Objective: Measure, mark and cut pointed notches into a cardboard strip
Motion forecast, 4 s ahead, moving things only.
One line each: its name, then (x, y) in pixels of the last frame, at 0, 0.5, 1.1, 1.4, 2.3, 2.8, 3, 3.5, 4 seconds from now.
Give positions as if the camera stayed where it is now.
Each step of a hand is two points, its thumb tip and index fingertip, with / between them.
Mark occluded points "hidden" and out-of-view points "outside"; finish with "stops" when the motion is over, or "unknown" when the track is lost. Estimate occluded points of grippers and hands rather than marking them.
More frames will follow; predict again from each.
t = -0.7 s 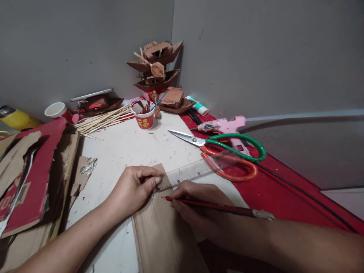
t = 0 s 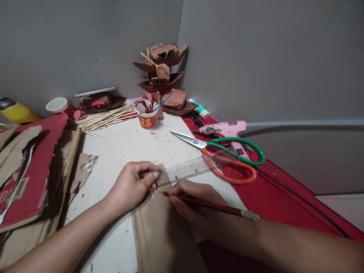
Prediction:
clear plastic ruler: (191, 168) (190, 167) (190, 167) (185, 162) (126, 153) (137, 154) (132, 164) (118, 192) (116, 251)
red and black pencil: (209, 205) (207, 202) (208, 202) (245, 206) (204, 224) outside outside (249, 267) (245, 271)
brown cardboard strip: (167, 234) (167, 234) (167, 234) (167, 234) (165, 250) (161, 251) (162, 253) (161, 232) (166, 234)
left hand: (162, 174)/(166, 177) (161, 173)/(165, 176) (163, 174)/(165, 176) (164, 171)/(160, 172) (103, 196)/(100, 178) (108, 159)/(108, 152) unknown
right hand: (172, 197)/(175, 209) (173, 197)/(174, 208) (175, 197)/(176, 208) (191, 181)/(179, 179) (174, 233)/(165, 209) outside outside (230, 257)/(210, 247) outside/(201, 220)

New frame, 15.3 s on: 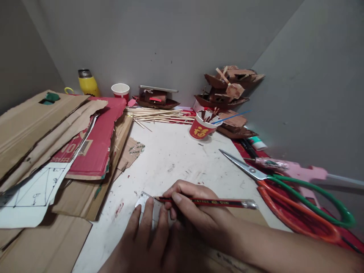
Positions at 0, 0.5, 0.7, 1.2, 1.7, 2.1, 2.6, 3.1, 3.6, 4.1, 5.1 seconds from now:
clear plastic ruler: (169, 215) (169, 215) (169, 215) (169, 215) (169, 215) (169, 215) (169, 215) (169, 215) (175, 231) (184, 242) (195, 172)
red and black pencil: (206, 202) (202, 200) (201, 198) (203, 196) (226, 204) (244, 217) (267, 236) (279, 246) (252, 255) (241, 254) (262, 209)
brown cardboard strip: (208, 240) (208, 240) (208, 240) (208, 240) (208, 240) (208, 240) (208, 240) (208, 240) (208, 240) (208, 240) (233, 255)
left hand: (165, 239)/(175, 223) (162, 239)/(174, 221) (162, 240)/(174, 220) (164, 244)/(174, 221) (166, 247)/(176, 224) (166, 246)/(176, 224) (165, 247)/(176, 224) (164, 247)/(175, 224) (161, 265)/(175, 235) outside/(176, 221) (170, 265)/(187, 247)
right hand: (168, 194)/(165, 206) (165, 191)/(165, 205) (166, 192)/(166, 206) (172, 194)/(177, 211) (187, 204)/(199, 219) (196, 212)/(204, 228) (199, 219)/(219, 246) (211, 225)/(223, 255) outside/(216, 230) outside/(215, 261) (235, 199)/(222, 177)

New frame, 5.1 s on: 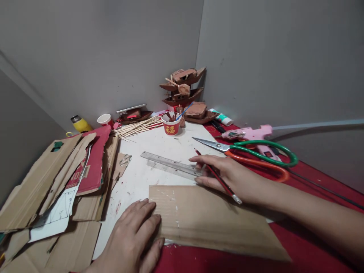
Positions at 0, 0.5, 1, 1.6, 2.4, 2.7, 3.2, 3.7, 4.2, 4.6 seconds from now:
clear plastic ruler: (172, 165) (167, 193) (166, 206) (166, 202) (165, 197) (163, 200) (163, 199) (165, 196) stops
red and black pencil: (217, 177) (214, 199) (208, 205) (201, 211) (202, 203) (219, 186) (191, 173) (192, 168) (188, 173) (184, 175)
left hand: (154, 233)/(162, 217) (150, 229)/(156, 206) (165, 250)/(164, 203) (161, 244)/(162, 198) (159, 236)/(168, 202) (162, 238)/(168, 202) (153, 224)/(167, 204) (162, 232)/(168, 201) (150, 217)/(168, 201) (148, 215)/(167, 202)
right hand: (197, 175)/(189, 162) (200, 209)/(187, 195) unknown

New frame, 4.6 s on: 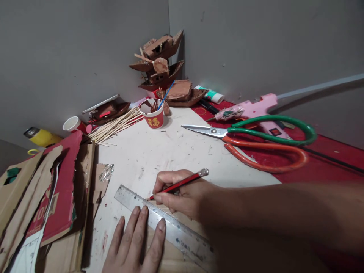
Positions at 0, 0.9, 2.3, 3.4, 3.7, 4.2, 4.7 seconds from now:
clear plastic ruler: (159, 219) (159, 219) (159, 219) (159, 219) (159, 219) (159, 228) (158, 236)
red and black pencil: (177, 185) (178, 180) (175, 190) (183, 192) (187, 204) (187, 170) (197, 172)
left hand: (143, 243)/(162, 226) (140, 245)/(162, 227) (143, 248)/(162, 225) (161, 265)/(162, 225) (161, 266)/(161, 224) unknown
right hand: (157, 199)/(158, 202) (159, 194)/(156, 195) (159, 201)/(153, 206) (179, 216)/(188, 215) (185, 224)/(197, 226) (173, 197)/(175, 203) (161, 177)/(157, 183)

